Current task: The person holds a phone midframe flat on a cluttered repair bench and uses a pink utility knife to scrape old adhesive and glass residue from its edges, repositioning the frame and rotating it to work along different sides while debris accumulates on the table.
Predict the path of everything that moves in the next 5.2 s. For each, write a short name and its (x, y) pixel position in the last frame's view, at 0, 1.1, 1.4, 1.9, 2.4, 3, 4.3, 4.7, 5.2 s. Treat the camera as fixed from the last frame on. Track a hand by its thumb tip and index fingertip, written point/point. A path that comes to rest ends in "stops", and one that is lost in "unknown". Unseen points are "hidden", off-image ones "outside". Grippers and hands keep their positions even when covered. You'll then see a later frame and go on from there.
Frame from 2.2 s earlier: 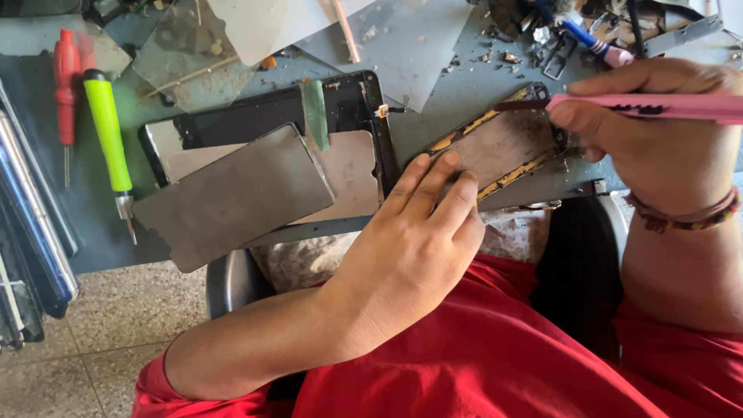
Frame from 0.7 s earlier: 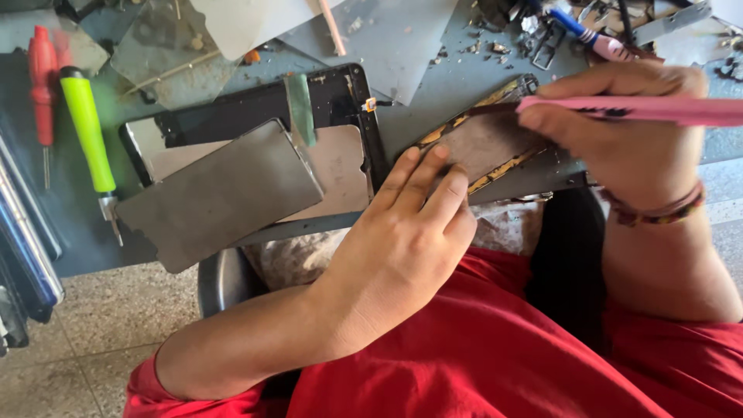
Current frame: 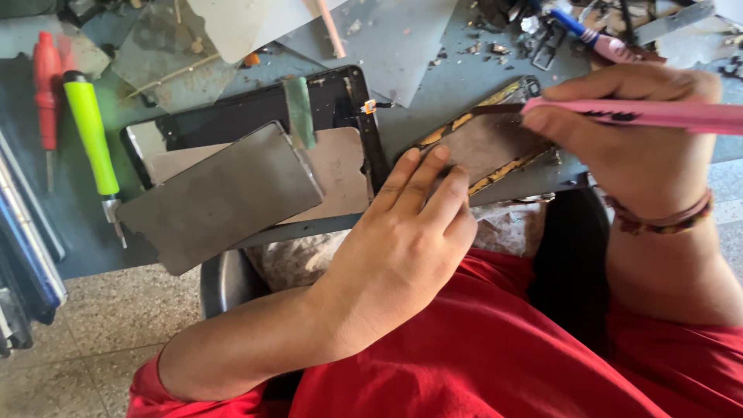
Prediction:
pink utility knife: (636, 113) (566, 236) (544, 249) (545, 246) (546, 252) (543, 255) (633, 107) (605, 120) (622, 116)
left hand: (452, 231)/(451, 208) (450, 235)/(453, 201) (451, 236)/(453, 201) (450, 233)/(455, 197) stops
right hand: (512, 108)/(535, 103) (480, 199)/(490, 184) (472, 202)/(468, 180) (472, 191)/(470, 173) (467, 199)/(465, 181) (465, 197)/(461, 182) (513, 115)/(523, 102) (497, 125)/(509, 104) (504, 126)/(522, 110)

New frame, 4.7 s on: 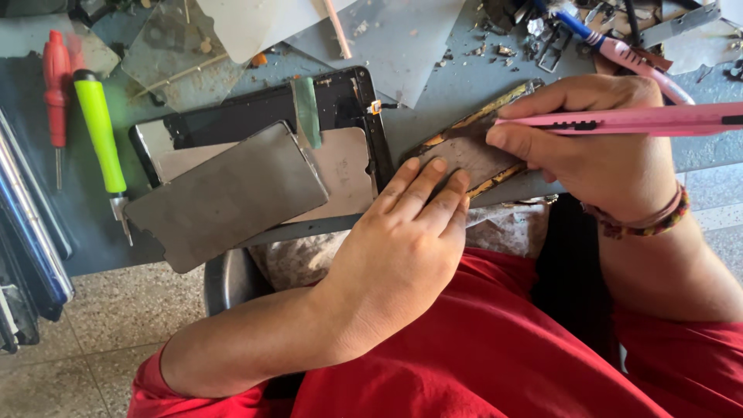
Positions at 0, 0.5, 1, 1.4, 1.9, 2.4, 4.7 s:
pink utility knife: (609, 122) (627, 118) (632, 118) (634, 116) (620, 121) (636, 126) (594, 195)
right hand: (501, 127)/(514, 106) (509, 127)/(527, 111) (518, 123)/(533, 106) (520, 120)/(537, 105) (515, 125)/(533, 107) (534, 128)/(548, 112) (504, 157)/(523, 140)

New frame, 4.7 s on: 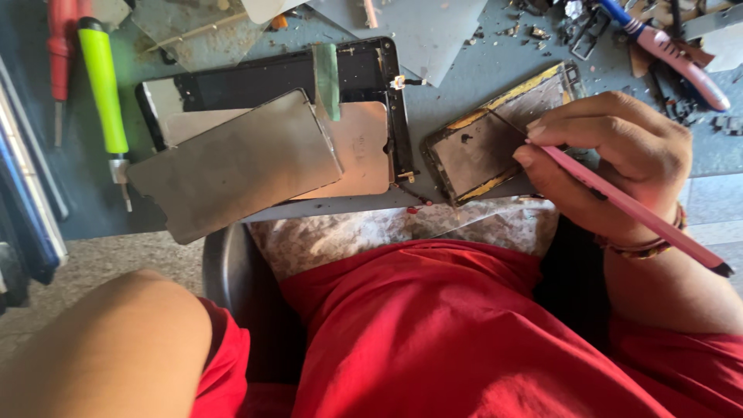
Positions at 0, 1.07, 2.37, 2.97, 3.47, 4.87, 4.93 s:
pink utility knife: (613, 194) (604, 233) (618, 291) (531, 246) (538, 236) (677, 149) (698, 128)
right hand: (521, 151)/(543, 133) (506, 181)/(529, 165) (563, 179)/(562, 182) (483, 205)/(496, 203) (486, 194)/(493, 193) (633, 142)/(635, 115) (668, 136)/(658, 109)

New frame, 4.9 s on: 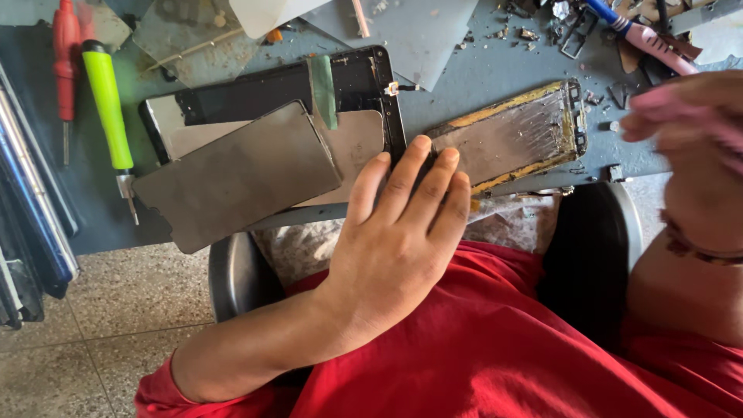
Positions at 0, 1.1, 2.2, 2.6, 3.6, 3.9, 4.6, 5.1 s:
pink utility knife: (694, 118) (629, 192) (582, 186) (607, 183) (617, 185) (612, 180) (599, 172) (605, 175)
left hand: (451, 213)/(456, 179) (453, 177)/(458, 148) (479, 188)/(484, 154) stops
right hand: (664, 128)/(654, 101) (576, 167)/(602, 158) (515, 166)/(533, 148) (522, 152)/(542, 140) (524, 154)/(542, 141) (519, 150)/(535, 136) (522, 148)/(540, 135) (508, 140)/(529, 126)

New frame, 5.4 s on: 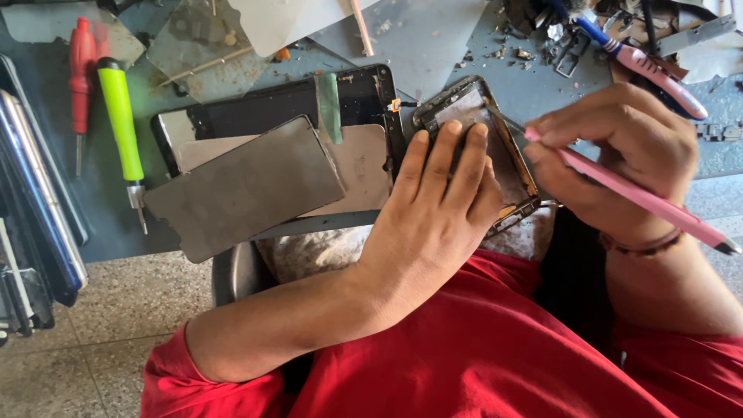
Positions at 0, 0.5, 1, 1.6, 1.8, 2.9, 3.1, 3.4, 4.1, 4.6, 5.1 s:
pink utility knife: (621, 186) (591, 186) (601, 183) (597, 176) (605, 169) (596, 183) (600, 183) (597, 190) (588, 189) (591, 191) (576, 185)
left hand: (472, 200)/(479, 162) (471, 192)/(485, 142) (474, 197)/(483, 143) (475, 192)/(482, 139) (475, 190)/(484, 140) (472, 196)/(482, 142) stops
right hand: (533, 149)/(550, 140) (509, 147)/(528, 129) (504, 142)/(515, 121) (504, 137)/(516, 119) (509, 137)/(523, 121) (499, 130)/(514, 116) (507, 129)/(521, 117) (505, 140)/(521, 129) (498, 145)/(510, 133) (497, 137)/(508, 124) (498, 139)/(512, 125)

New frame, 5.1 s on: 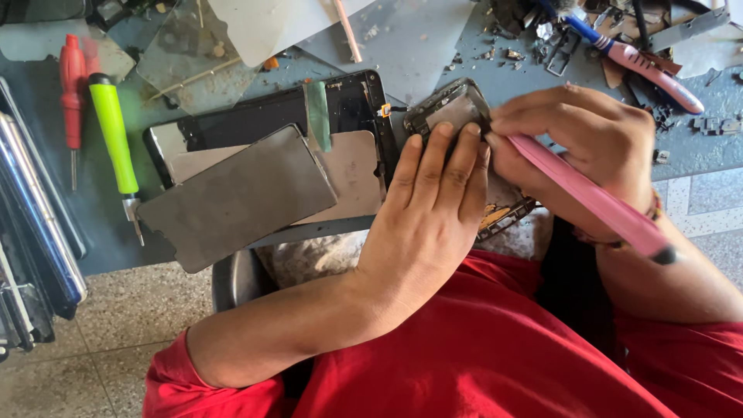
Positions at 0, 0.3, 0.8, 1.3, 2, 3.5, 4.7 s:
pink utility knife: (575, 182) (580, 188) (580, 191) (577, 204) (574, 203) (557, 198) (583, 201)
right hand: (494, 137)/(508, 123) (495, 143)/(509, 128) (499, 144)/(514, 128) (495, 149)/(511, 135) (495, 149)/(509, 134) (489, 148)/(502, 142) (496, 159)/(510, 147)

